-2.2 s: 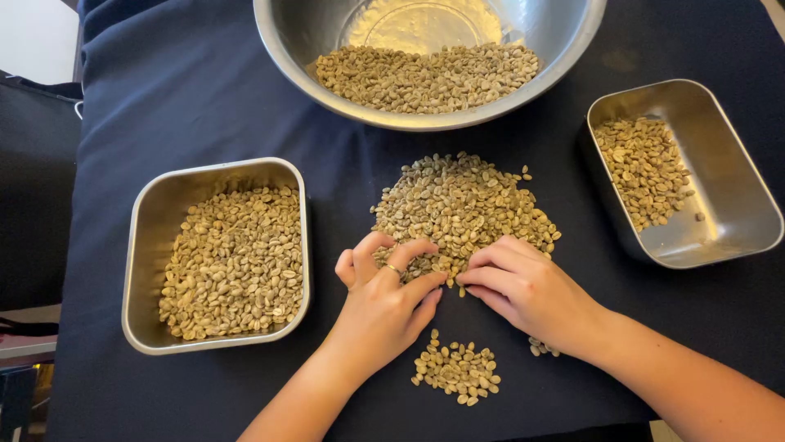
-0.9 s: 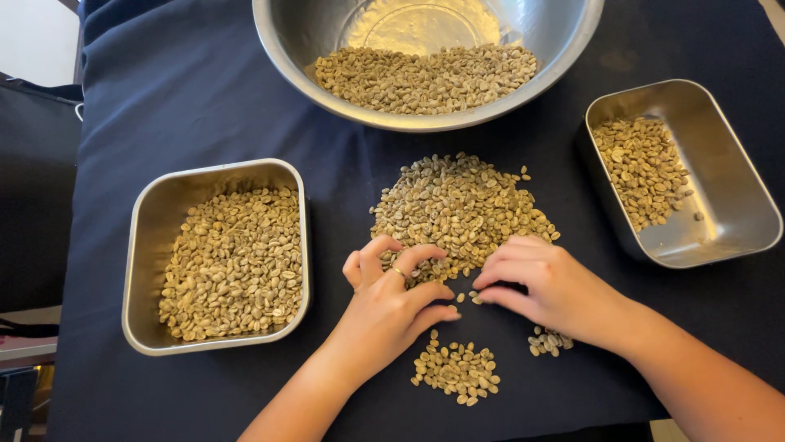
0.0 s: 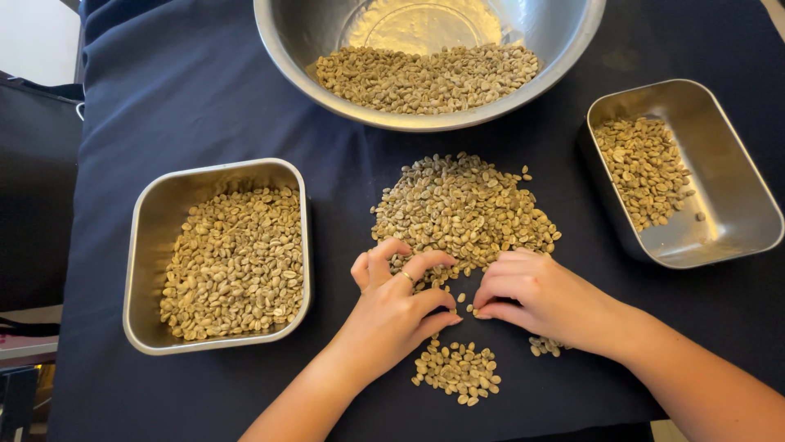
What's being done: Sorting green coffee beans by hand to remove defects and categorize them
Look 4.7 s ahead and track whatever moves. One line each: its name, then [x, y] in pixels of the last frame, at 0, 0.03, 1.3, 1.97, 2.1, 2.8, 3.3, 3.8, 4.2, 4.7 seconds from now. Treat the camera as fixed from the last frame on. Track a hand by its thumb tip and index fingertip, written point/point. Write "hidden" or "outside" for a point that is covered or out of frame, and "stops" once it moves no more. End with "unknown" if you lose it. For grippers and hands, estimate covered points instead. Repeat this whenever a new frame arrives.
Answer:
left hand: [459, 315]/[445, 310] [459, 314]/[446, 311] [407, 261]/[413, 255] [419, 270]/[427, 266] [428, 277]/[428, 272] [437, 297]/[430, 301] [431, 294]/[425, 288] [435, 301]/[428, 296] [453, 311]/[440, 308] [454, 302]/[448, 292]
right hand: [476, 314]/[478, 310] [476, 315]/[478, 311] [465, 342]/[449, 340] [461, 301]/[443, 283] [460, 302]/[441, 282] [463, 309]/[462, 305] [469, 290]/[462, 285] [460, 310]/[464, 310] [530, 343]/[528, 347] [472, 313]/[469, 307]

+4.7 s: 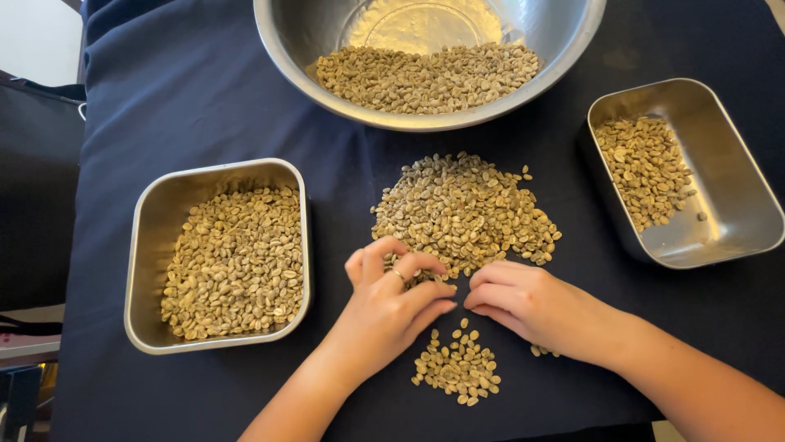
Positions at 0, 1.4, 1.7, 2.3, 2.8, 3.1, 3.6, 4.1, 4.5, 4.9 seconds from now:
left hand: [454, 302]/[448, 293] [449, 294]/[441, 298] [454, 296]/[445, 304] [453, 293]/[455, 295] [439, 291]/[460, 319] [430, 288]/[454, 307] [429, 281]/[462, 292] [427, 284]/[449, 301] [432, 290]/[446, 323] [460, 329]/[487, 313]
right hand: [473, 313]/[470, 308] [498, 276]/[499, 265] [487, 297]/[486, 293] [485, 298]/[476, 292] [482, 328]/[475, 320] [483, 285]/[480, 275] [477, 302]/[475, 285] [474, 306]/[475, 304] [491, 282]/[488, 274] [484, 292]/[484, 283]

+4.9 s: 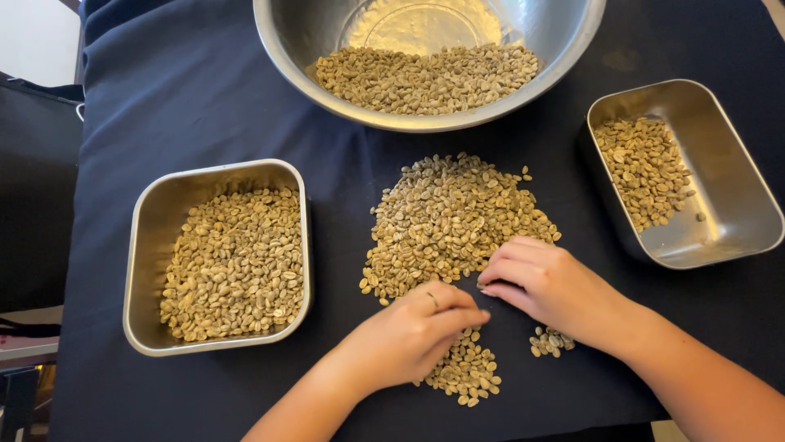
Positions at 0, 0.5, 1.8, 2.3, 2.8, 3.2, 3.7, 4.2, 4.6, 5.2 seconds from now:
left hand: [460, 330]/[488, 314] [446, 322]/[462, 332] [442, 318]/[479, 298] [451, 351]/[473, 355] [449, 322]/[466, 317] [447, 305]/[458, 297] [451, 311]/[466, 308] [455, 310]/[460, 307] [452, 309]/[467, 304] [444, 306]/[469, 297]
right hand: [484, 293]/[484, 284] [489, 319]/[486, 314] [488, 279]/[473, 270] [513, 247]/[506, 237] [485, 283]/[479, 275] [493, 303]/[484, 291] [496, 289]/[492, 284] [493, 305]/[494, 303] [513, 305]/[510, 302] [518, 328]/[525, 328]

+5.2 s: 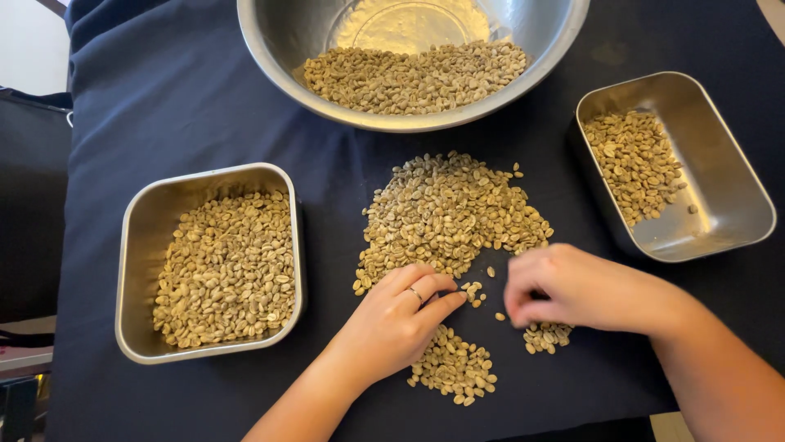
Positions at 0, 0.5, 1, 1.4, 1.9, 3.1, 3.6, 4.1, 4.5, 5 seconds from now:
left hand: [436, 306]/[461, 295] [438, 307]/[457, 304] [451, 315]/[452, 312] [478, 336]/[488, 315] [499, 378]/[508, 332] [451, 314]/[458, 306] [458, 310]/[457, 303] [461, 311]/[449, 308] [448, 310]/[456, 299] [457, 306]/[469, 284]
right hand: [512, 325]/[519, 324] [484, 308]/[479, 299] [470, 325]/[469, 330] [513, 338]/[509, 333] [518, 308]/[520, 303] [489, 295]/[478, 282] [522, 333]/[523, 337] [478, 302]/[481, 300] [481, 299]/[483, 297] [485, 291]/[480, 283]

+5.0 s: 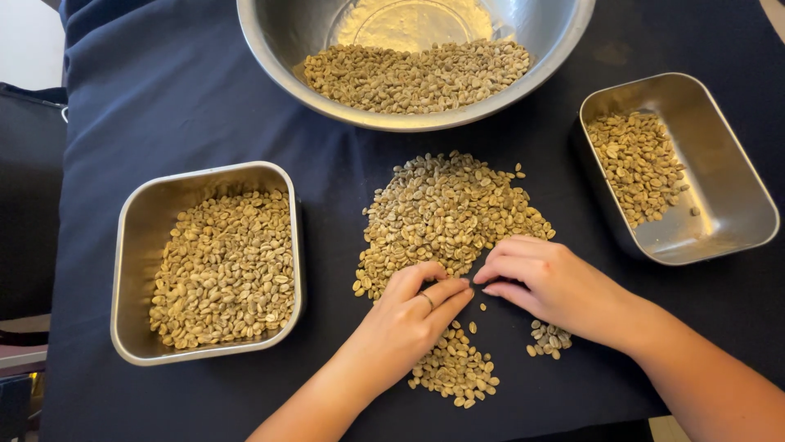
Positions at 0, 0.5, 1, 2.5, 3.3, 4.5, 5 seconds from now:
single green coffee bean: [483, 307] [482, 308] [524, 337] hidden hidden hidden hidden
left hand: [457, 308]/[469, 286] [438, 297]/[463, 282] [442, 315]/[466, 317] [501, 410]/[486, 400] [490, 426]/[503, 397] [502, 408]/[459, 323] [485, 367]/[490, 355]
right hand: [485, 293]/[480, 285] [483, 311]/[480, 306] [500, 305]/[493, 298] [486, 299]/[486, 297] [493, 260]/[486, 256] [464, 366]/[473, 345] [489, 270]/[488, 264]

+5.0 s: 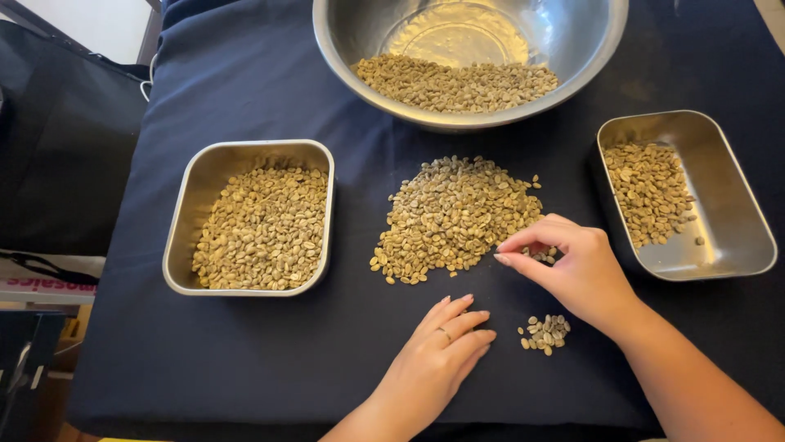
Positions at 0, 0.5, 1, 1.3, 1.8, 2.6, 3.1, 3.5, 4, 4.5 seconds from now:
large heap of green coffee beans: [457, 215] [457, 215] [466, 212] [465, 200] [464, 191] stops
left hand: [486, 347]/[492, 336] [468, 339]/[474, 328] [434, 286]/[446, 276] [447, 258]/[457, 250] [454, 264]/[450, 242] [446, 290]/[440, 276] [449, 278]/[439, 275] [428, 251]/[428, 248] [441, 285]/[441, 281] [431, 295]/[446, 277]
right hand: [501, 259]/[501, 254] [476, 267]/[473, 262] [478, 267]/[453, 270] [483, 247]/[456, 245] [478, 247]/[470, 238] [475, 271]/[473, 274] [477, 262]/[472, 265] [468, 287]/[444, 277] [532, 312]/[509, 321] [473, 288]/[458, 283]

